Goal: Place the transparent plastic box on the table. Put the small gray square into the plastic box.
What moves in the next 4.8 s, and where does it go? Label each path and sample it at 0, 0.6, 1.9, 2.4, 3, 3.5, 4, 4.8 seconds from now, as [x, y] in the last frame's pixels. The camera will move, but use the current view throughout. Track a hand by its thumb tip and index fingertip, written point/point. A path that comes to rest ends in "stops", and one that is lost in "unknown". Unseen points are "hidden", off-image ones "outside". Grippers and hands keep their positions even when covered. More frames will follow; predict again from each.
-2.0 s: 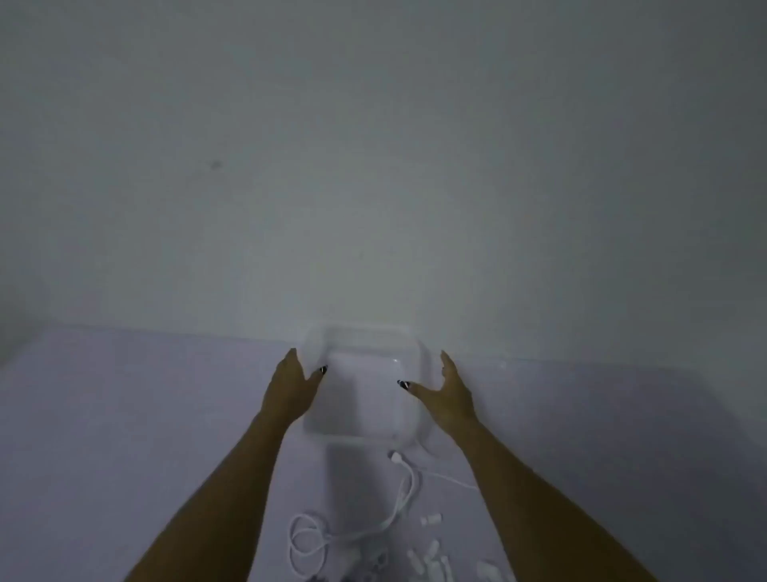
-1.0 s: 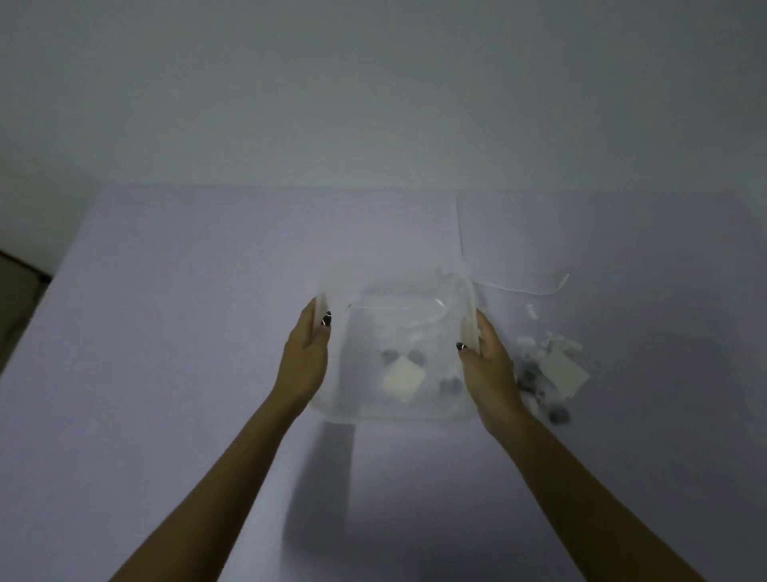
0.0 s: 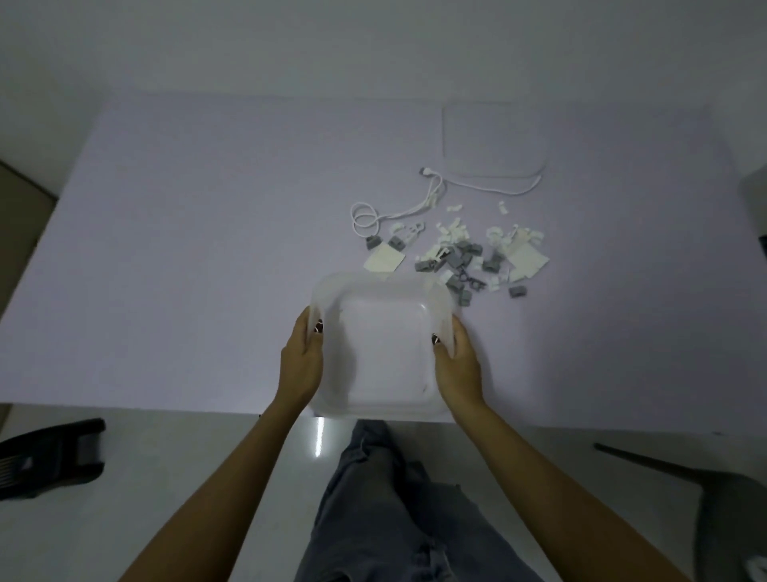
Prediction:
bunch of small gray square clips: [463, 262] [463, 262] [513, 245] [465, 264] [526, 258] [476, 262] [493, 267] [522, 275]
bunch of small gray square clips: [385, 242] [388, 242] hidden [402, 216] [451, 265] hidden hidden [428, 219]
left hand: [321, 321]/[313, 303] [380, 235]/[380, 223] [406, 225]/[396, 226] [402, 194]/[419, 195] [456, 254]/[461, 244] [441, 211]/[436, 217] [420, 218]/[419, 220] [436, 203]/[449, 195]
right hand: [437, 336]/[450, 314] [501, 247]/[504, 228] [516, 207]/[503, 212] [460, 236]/[477, 244] [526, 226]/[517, 214] [476, 240]/[483, 262] [465, 246]/[472, 262] [521, 228]/[520, 245]

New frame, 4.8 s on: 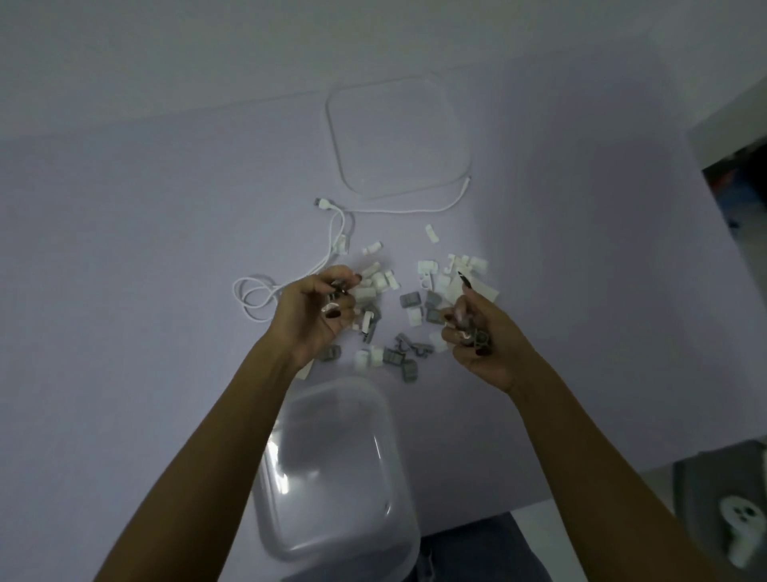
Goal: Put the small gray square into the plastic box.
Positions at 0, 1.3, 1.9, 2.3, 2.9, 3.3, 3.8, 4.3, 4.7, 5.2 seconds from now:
bunch of small gray square clips: [471, 330] [456, 315] [416, 303] [424, 288] [371, 379] [363, 422] [351, 413] [359, 412] [349, 422] [344, 421]
bunch of small gray square clips: [337, 298] [341, 307] [348, 300] [353, 295] [336, 405] [328, 433] [345, 416] [355, 418] [342, 425] [342, 425]
bunch of small gray square clips: hidden hidden hidden hidden hidden [404, 370] [404, 370] [404, 370] [404, 370] [407, 352]
bunch of small gray square clips: hidden hidden hidden hidden hidden [360, 337] [360, 337] [360, 337] [360, 337] [374, 320]
left hand: [338, 294]/[353, 277] [327, 287]/[351, 290] [356, 302]/[356, 289] [370, 286]/[356, 303] [317, 383]/[335, 387] [307, 436]/[328, 430] [339, 445]/[335, 403] [339, 453]/[336, 408] [326, 447]/[330, 412] [379, 327]/[372, 313]
right hand: [459, 290]/[462, 319] [444, 281]/[447, 301] [413, 293]/[415, 285] [404, 285]/[423, 297] [333, 377]/[331, 390] [343, 413]/[322, 417] [353, 456]/[338, 429] [351, 463]/[340, 409] [355, 440]/[347, 400] [394, 368]/[406, 349]

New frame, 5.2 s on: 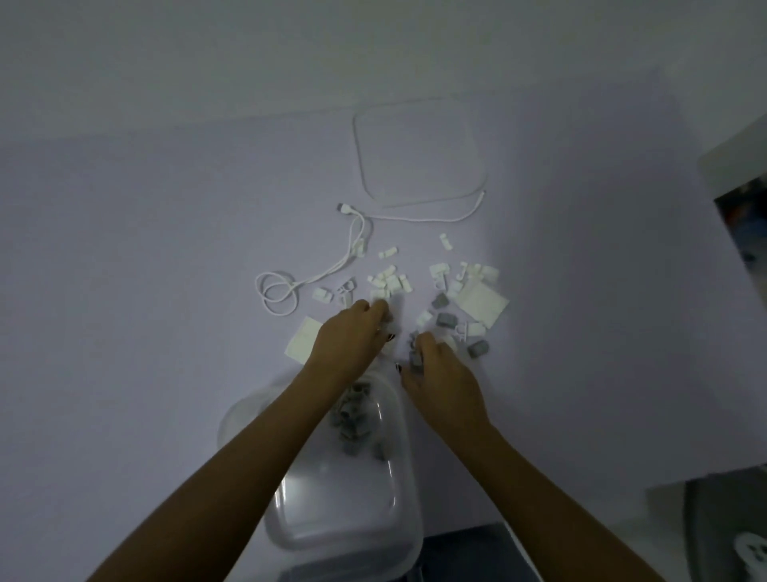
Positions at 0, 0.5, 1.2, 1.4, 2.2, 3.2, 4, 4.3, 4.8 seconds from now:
bunch of small gray square clips: [416, 353] [430, 328] [393, 307] [414, 308] [517, 313] [426, 337] [513, 352] [446, 317] [429, 319]
bunch of small gray square clips: [386, 319] [391, 309] [334, 301] hidden hidden [350, 293] [441, 296] [415, 295] [359, 293]
left hand: [390, 326]/[384, 313] [383, 319]/[388, 304] [334, 280]/[328, 295] [341, 293]/[343, 303] [380, 303]/[385, 283] [348, 264]/[350, 297] [449, 291]/[430, 282] [401, 258]/[403, 281] [358, 264]/[369, 279]
right hand: [403, 367]/[415, 350] [442, 322]/[422, 316] [386, 304]/[408, 292] [395, 311]/[410, 301] [502, 298]/[489, 276] [417, 333]/[431, 331] [496, 319]/[498, 343] [450, 309]/[461, 305] [426, 318]/[431, 307]

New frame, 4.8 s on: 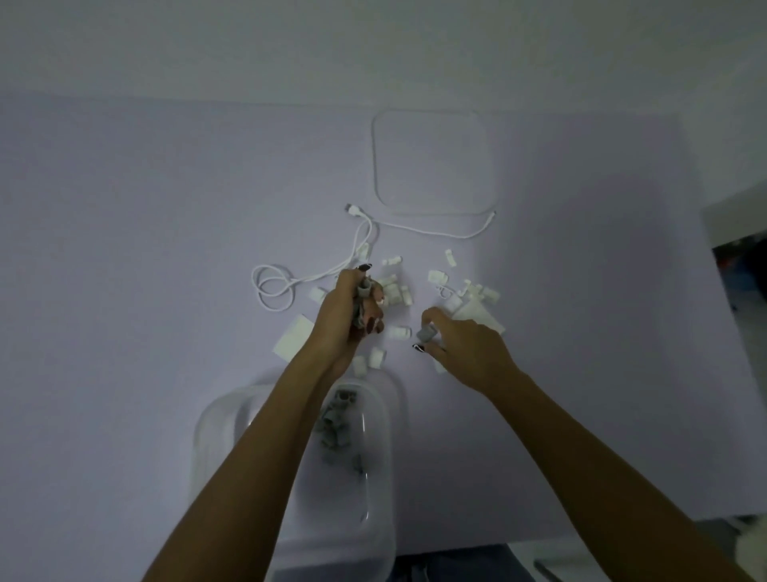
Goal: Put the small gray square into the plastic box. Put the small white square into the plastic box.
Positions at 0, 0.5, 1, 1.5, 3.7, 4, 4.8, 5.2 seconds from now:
bunch of small gray square clips: [427, 335] [484, 334] [552, 378] [637, 429] [349, 395] [328, 430] [338, 434] [338, 434]
bunch of small gray square clips: [362, 302] [394, 329] hidden hidden [317, 419] [317, 431] [321, 443] [321, 443]
bunch of small white square clips: hidden hidden hidden hidden [434, 381] [434, 381] [486, 348] [510, 333]
bunch of small white square clips: hidden hidden hidden hidden [391, 350] [391, 350] [405, 315] [411, 298]
left hand: [364, 273]/[375, 290] [409, 298]/[436, 308] [464, 338]/[463, 343] [478, 377]/[466, 351] [311, 439]/[318, 416] [310, 443]/[313, 409] [407, 344]/[399, 311] [409, 304]/[399, 303]
right hand: [424, 334]/[430, 323] [472, 302]/[461, 281] [552, 347]/[547, 357] [648, 393]/[651, 420] [322, 468]/[331, 430] [320, 467]/[330, 419] [421, 359]/[430, 353] [508, 318]/[499, 316]

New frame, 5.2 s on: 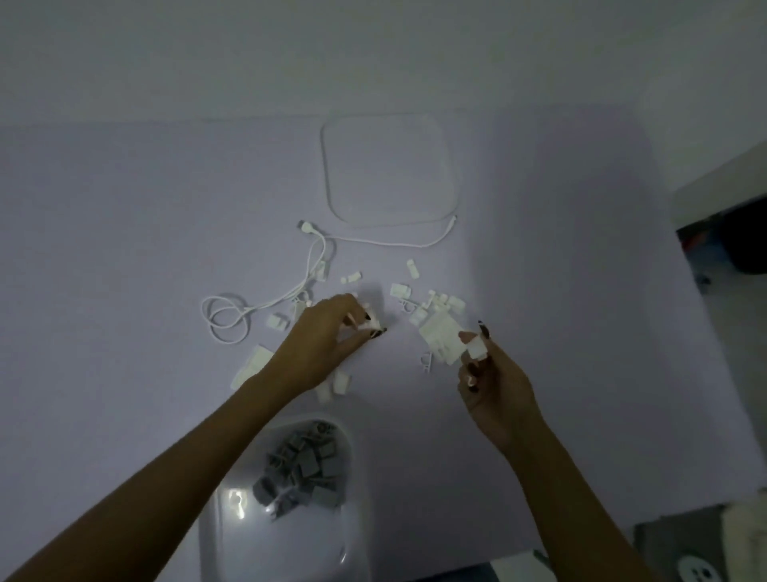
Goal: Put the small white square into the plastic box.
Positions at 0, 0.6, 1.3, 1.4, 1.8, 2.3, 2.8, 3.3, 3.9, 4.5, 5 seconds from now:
bunch of small white square clips: [475, 348] [454, 352] [433, 355] [442, 363] [437, 322] [424, 335] [410, 348] [345, 325] [371, 318] [339, 275] [335, 265]
bunch of small white square clips: [369, 320] [298, 341] [285, 327] [284, 325] [276, 316] [303, 357] [324, 388] [239, 313] [290, 312] [261, 318] [272, 327]
left hand: [369, 326]/[359, 325] [302, 327]/[312, 330] [365, 373]/[367, 345] [361, 358]/[368, 337] [288, 305]/[302, 300] [329, 380]/[344, 352] [332, 395]/[338, 376] [266, 307]/[265, 306] [309, 312]/[283, 304] [275, 314]/[264, 308] [291, 324]/[273, 311]
right hand: [470, 335]/[461, 332] [410, 348]/[439, 350] [435, 344]/[421, 325] [439, 349]/[415, 325] [421, 326]/[451, 347] [410, 331]/[424, 348] [397, 317]/[404, 337] [333, 329]/[344, 316] [367, 299]/[371, 304] [321, 275]/[330, 256] [313, 269]/[330, 265]

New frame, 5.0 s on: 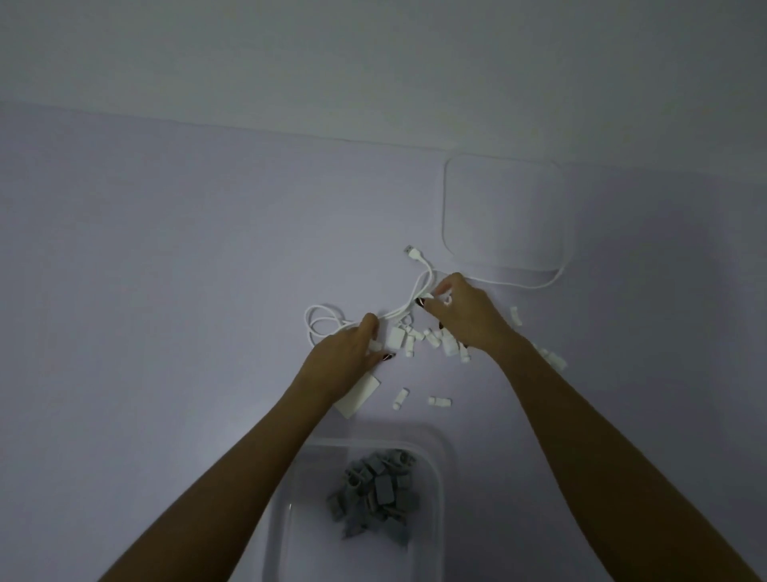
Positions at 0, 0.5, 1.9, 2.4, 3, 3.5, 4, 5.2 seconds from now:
bunch of small white square clips: [441, 298] [490, 346] [367, 501] [336, 483] [319, 466] [309, 491] hidden [330, 494]
bunch of small white square clips: [375, 346] [367, 341] [310, 492] [299, 491] [314, 468] [303, 493] hidden [328, 496]
left hand: [391, 346]/[374, 329] [378, 338]/[388, 324] [308, 478]/[334, 482] [270, 489]/[307, 478] [300, 497]/[287, 457] [298, 498]/[297, 454] [472, 335]/[452, 312] [427, 362]/[411, 361]
right hand: [422, 297]/[437, 296] [491, 314]/[478, 328] [328, 478]/[330, 510] [311, 482]/[311, 471] [318, 492]/[309, 459] [322, 486]/[306, 477] [569, 449]/[550, 435] [522, 309]/[523, 314]

